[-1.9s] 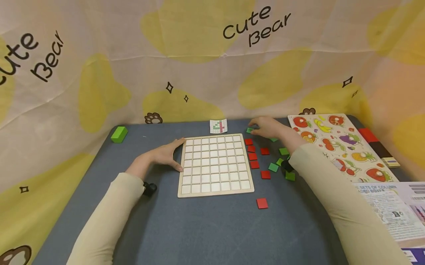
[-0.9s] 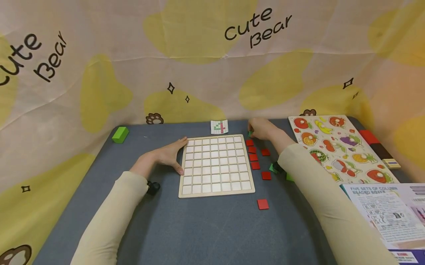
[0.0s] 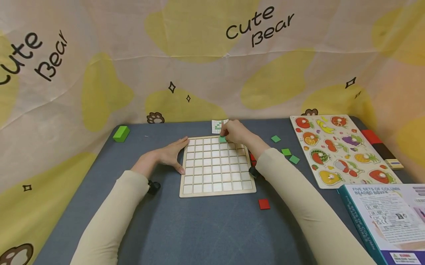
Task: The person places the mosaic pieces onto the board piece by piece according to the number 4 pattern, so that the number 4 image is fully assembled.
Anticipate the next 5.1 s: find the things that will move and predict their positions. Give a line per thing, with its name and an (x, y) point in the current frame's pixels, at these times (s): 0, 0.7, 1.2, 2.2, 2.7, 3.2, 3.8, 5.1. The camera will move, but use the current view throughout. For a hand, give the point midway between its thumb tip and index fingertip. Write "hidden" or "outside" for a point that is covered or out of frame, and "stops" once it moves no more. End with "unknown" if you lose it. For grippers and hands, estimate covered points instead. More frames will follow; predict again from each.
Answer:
teal-green square tile: (276, 138) (276, 138) (276, 138) (220, 143) (215, 147) stops
bright green square tile: (286, 152) (286, 152) (286, 152) (286, 152) (286, 152) (286, 152) (286, 152) (252, 140)
right hand: (221, 138) (251, 129) (274, 139) (219, 140) (213, 144) (220, 141) (275, 144) (250, 140)

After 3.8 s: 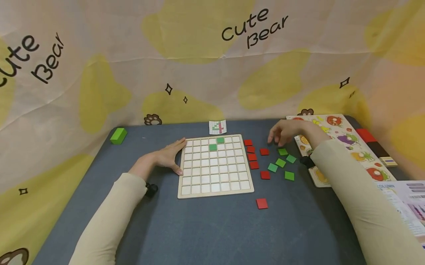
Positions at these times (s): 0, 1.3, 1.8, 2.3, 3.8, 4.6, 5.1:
bright green square tile: (283, 152) (249, 140) (209, 147) (205, 155) stops
bright green square tile: (280, 163) (280, 163) (280, 163) (280, 163) (280, 163) (274, 156) (221, 147)
right hand: (272, 144) (247, 140) (207, 145) (203, 152) (280, 164) (273, 155) (218, 147)

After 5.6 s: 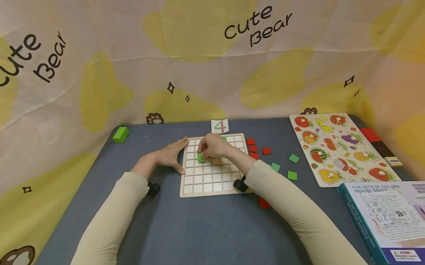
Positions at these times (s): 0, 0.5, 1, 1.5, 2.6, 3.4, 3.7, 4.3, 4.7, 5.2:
teal-green square tile: (276, 166) (276, 166) (276, 166) (276, 166) (271, 161) (199, 164) (198, 170) stops
right hand: (198, 156) (195, 161) (205, 155) (259, 153) (269, 160) (197, 161) (195, 168) (198, 167) (230, 151) (276, 162)

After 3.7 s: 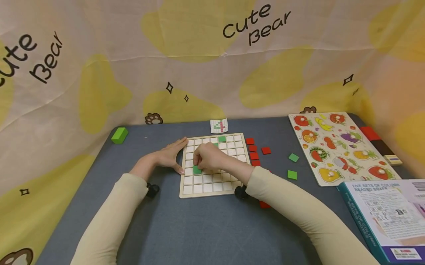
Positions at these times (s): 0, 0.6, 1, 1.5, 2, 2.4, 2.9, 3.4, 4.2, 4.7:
bright green square tile: (292, 174) (292, 174) (292, 174) (292, 174) (292, 174) (291, 175) (281, 169) (258, 166) (206, 167) (207, 170)
right hand: (195, 168) (197, 168) (229, 151) (276, 161) (291, 173) (289, 175) (280, 170) (256, 164) (205, 165) (205, 168)

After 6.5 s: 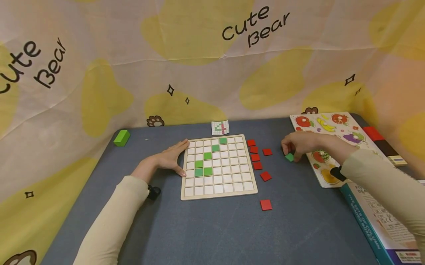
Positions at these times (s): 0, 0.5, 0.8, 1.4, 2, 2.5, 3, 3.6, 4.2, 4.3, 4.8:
teal-green square tile: (290, 157) (265, 156) (234, 159) (216, 170) stops
red square tile: (251, 143) (251, 143) (251, 143) (251, 143) (251, 143) (251, 143) (251, 143) (236, 137) (223, 146) stops
right hand: (290, 159) (264, 156) (232, 158) (214, 168) (218, 156) (245, 138) (249, 142) (235, 136) (221, 145) stops

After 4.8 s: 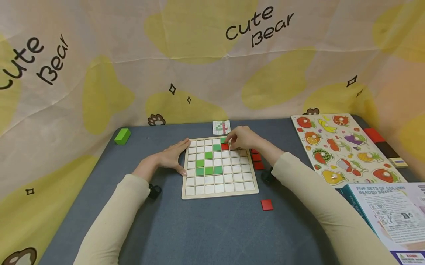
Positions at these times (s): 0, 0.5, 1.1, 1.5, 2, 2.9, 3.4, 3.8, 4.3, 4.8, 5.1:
red square tile: (255, 150) (255, 150) (257, 149) (248, 140) (226, 151) stops
red square tile: (256, 157) (256, 157) (256, 157) (256, 157) (256, 157) (256, 157) (256, 157) (256, 157) (253, 150) (228, 157) (226, 161)
right hand: (225, 145) (249, 146) (255, 150) (245, 143) (224, 148) (238, 149) (252, 157) (253, 158) (248, 147) (226, 154) (224, 158)

